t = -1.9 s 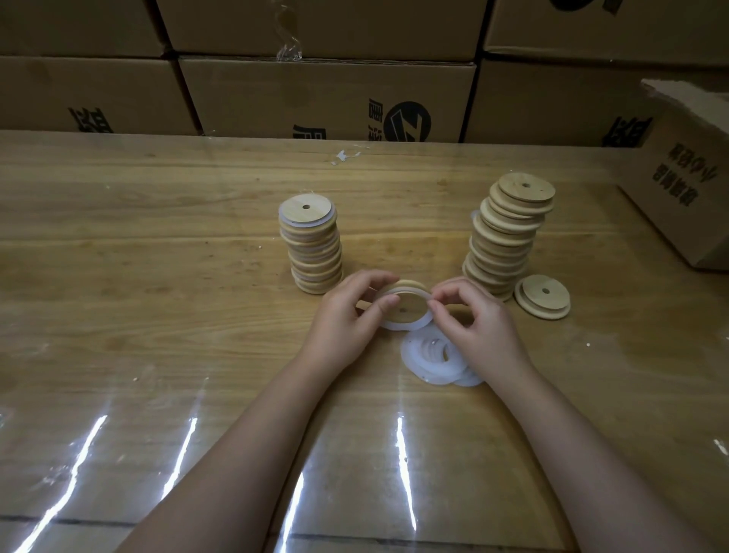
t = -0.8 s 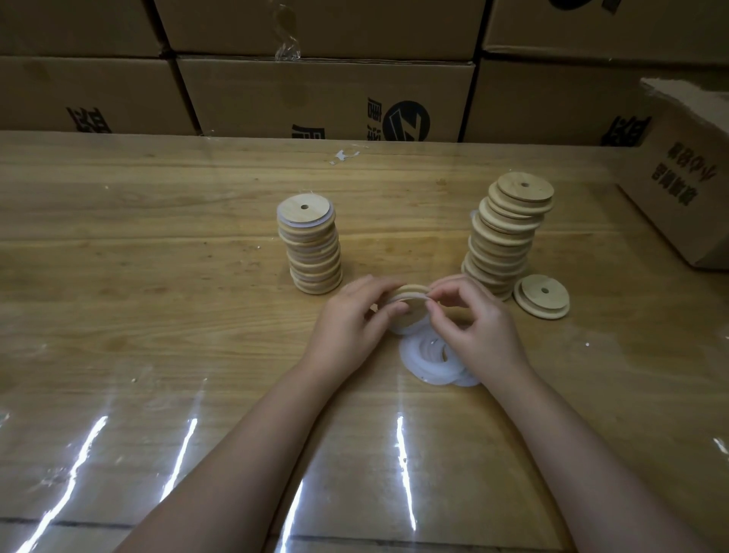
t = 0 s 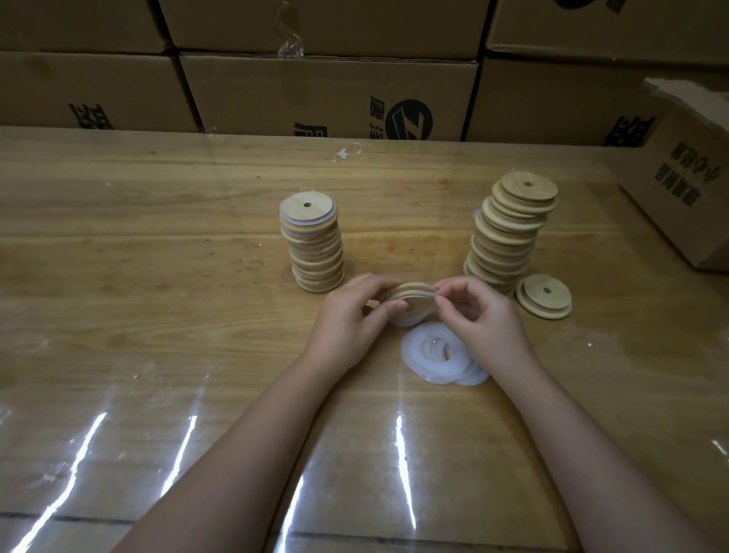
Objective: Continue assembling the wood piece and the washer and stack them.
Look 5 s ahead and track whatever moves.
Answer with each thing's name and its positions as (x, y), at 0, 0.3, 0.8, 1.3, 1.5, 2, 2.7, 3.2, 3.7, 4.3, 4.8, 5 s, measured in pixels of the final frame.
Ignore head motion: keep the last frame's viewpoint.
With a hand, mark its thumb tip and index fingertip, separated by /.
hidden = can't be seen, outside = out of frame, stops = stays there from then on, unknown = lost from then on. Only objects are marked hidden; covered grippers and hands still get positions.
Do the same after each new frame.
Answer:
left hand: (402, 300)/(402, 284) (402, 300)/(403, 283) (399, 298)/(400, 280) (417, 307)/(416, 285) (409, 303)/(410, 285) (410, 303)/(412, 285) (404, 302)/(404, 285) (407, 305)/(408, 288) (404, 305)/(404, 289) stops

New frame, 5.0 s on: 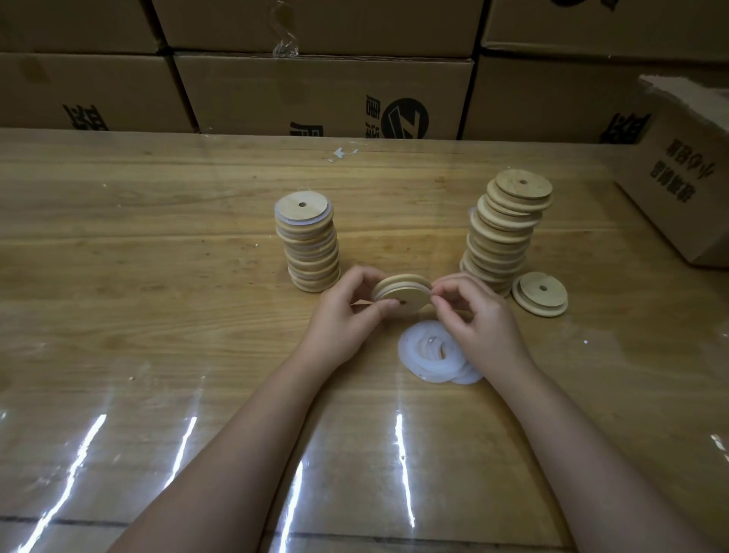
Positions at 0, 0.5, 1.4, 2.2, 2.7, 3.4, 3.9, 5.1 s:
round wooden lid: (402, 293) (408, 299) (406, 293) (403, 281) (333, 200) (291, 199) (296, 196) (296, 196)
translucent white ring washer: (402, 298) (408, 302) (406, 300) (404, 286) (333, 202) (291, 203) (296, 199) (297, 199)
left hand: (395, 302)/(391, 284) (398, 307)/(391, 290) (378, 306)/(377, 293) (391, 306)/(375, 289) (316, 219)/(299, 201) (283, 219)/(262, 195) (285, 217)/(269, 197) (410, 321)/(393, 341)
right hand: (437, 299)/(432, 296) (437, 298)/(433, 297) (438, 300)/(433, 294) (437, 297)/(437, 270) (440, 296)/(434, 280) (442, 294)/(433, 284) (442, 294)/(433, 285) (521, 298)/(545, 266)

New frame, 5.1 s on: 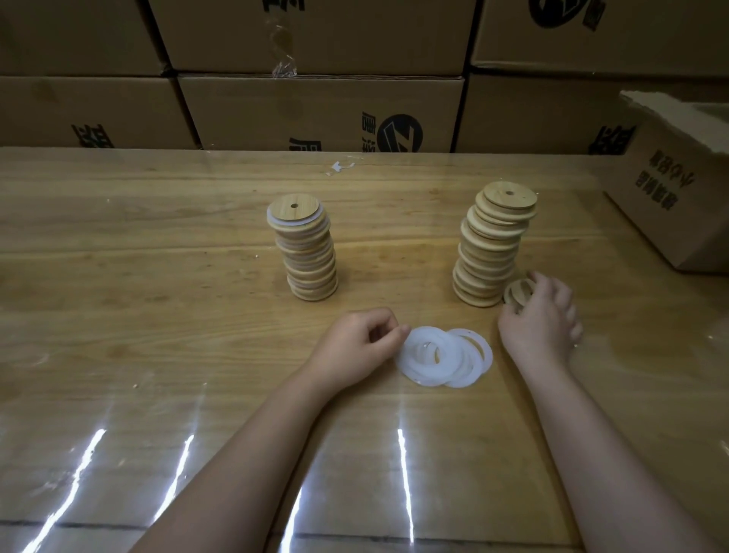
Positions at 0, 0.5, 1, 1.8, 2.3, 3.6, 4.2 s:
round wooden lid: (524, 295) (523, 296) (499, 263) (382, 271) (388, 275) (397, 302) (407, 307)
translucent white ring washer: (428, 356) (428, 356) (428, 356) (428, 356) (422, 357) (415, 342) (411, 316)
left hand: (404, 327)/(389, 347) (404, 326)/(389, 345) (397, 308)/(391, 329) (373, 286)/(374, 294) (377, 296)/(376, 284) (392, 303)/(391, 293) (393, 311)/(393, 309)
right hand: (513, 303)/(535, 272) (515, 297)/(535, 271) (478, 274)/(517, 237) (417, 330)/(419, 328) (414, 333)/(407, 325) (421, 324)/(420, 321) (419, 302)/(423, 301)

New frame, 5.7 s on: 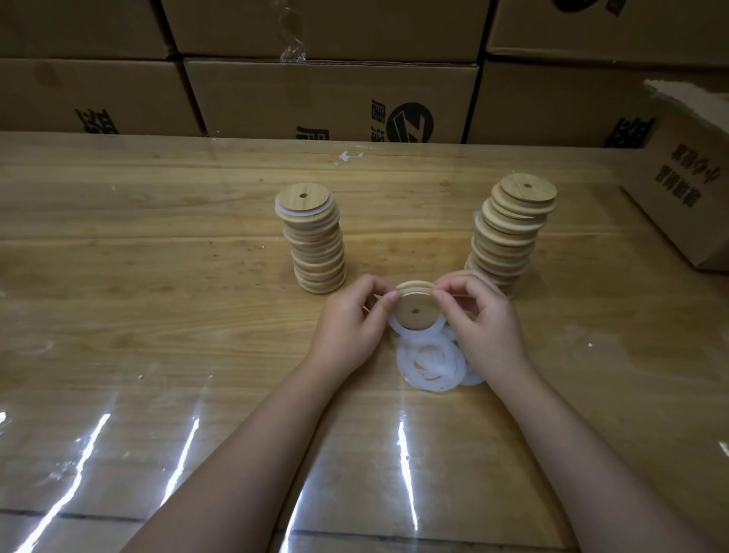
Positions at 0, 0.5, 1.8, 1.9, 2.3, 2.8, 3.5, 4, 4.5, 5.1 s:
round wooden lid: (416, 304) (416, 303) (405, 302) (405, 302) (401, 300) (399, 299) (401, 306) stops
translucent white ring washer: (417, 316) (417, 312) (406, 310) (406, 309) (402, 304) (400, 303) (403, 314) stops
left hand: (395, 292)/(395, 297) (392, 292)/(392, 297) (393, 291)/(401, 279) (393, 289)/(402, 278) (389, 287)/(396, 276) (386, 285)/(395, 273) (406, 299)/(402, 284) (407, 300)/(406, 276) (399, 294)/(405, 276) (396, 291)/(402, 276)
right hand: (434, 292)/(432, 295) (437, 293)/(436, 296) (430, 302)/(429, 303) (430, 302)/(429, 303) (430, 305)/(431, 306) (428, 309)/(428, 309) (425, 315)/(426, 314) (433, 302)/(430, 297) (427, 304)/(426, 303) (427, 307)/(426, 305)

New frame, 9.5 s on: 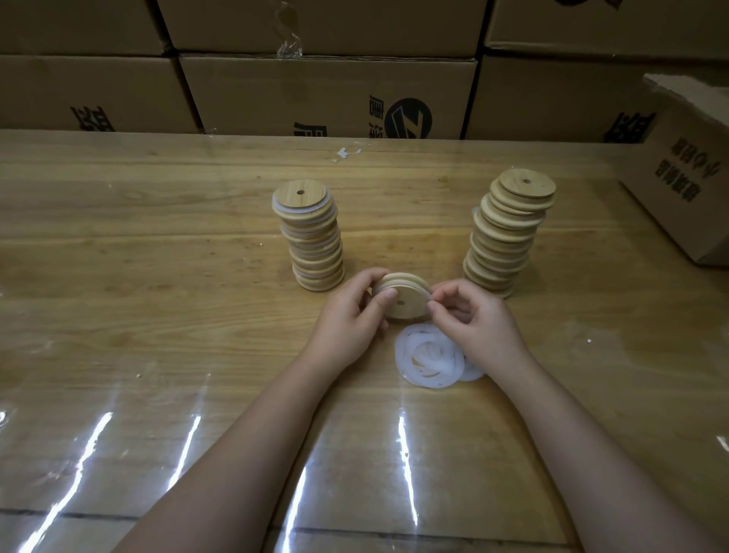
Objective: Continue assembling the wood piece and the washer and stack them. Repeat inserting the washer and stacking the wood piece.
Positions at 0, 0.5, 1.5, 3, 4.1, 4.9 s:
round wooden lid: (402, 295) (405, 288) (400, 286) (334, 210) (297, 181) (301, 180)
translucent white ring washer: (402, 300) (404, 295) hidden (341, 207) (297, 184) (301, 184)
left hand: (390, 290)/(396, 279) (396, 290)/(400, 275) (384, 320)/(390, 260) (351, 233)/(343, 205) (326, 181)/(301, 154) (422, 204)/(418, 189)
right hand: (428, 308)/(430, 304) (431, 302)/(432, 298) (422, 311)/(432, 272) (424, 292)/(423, 277) (426, 293)/(423, 292) (423, 294)/(419, 294)

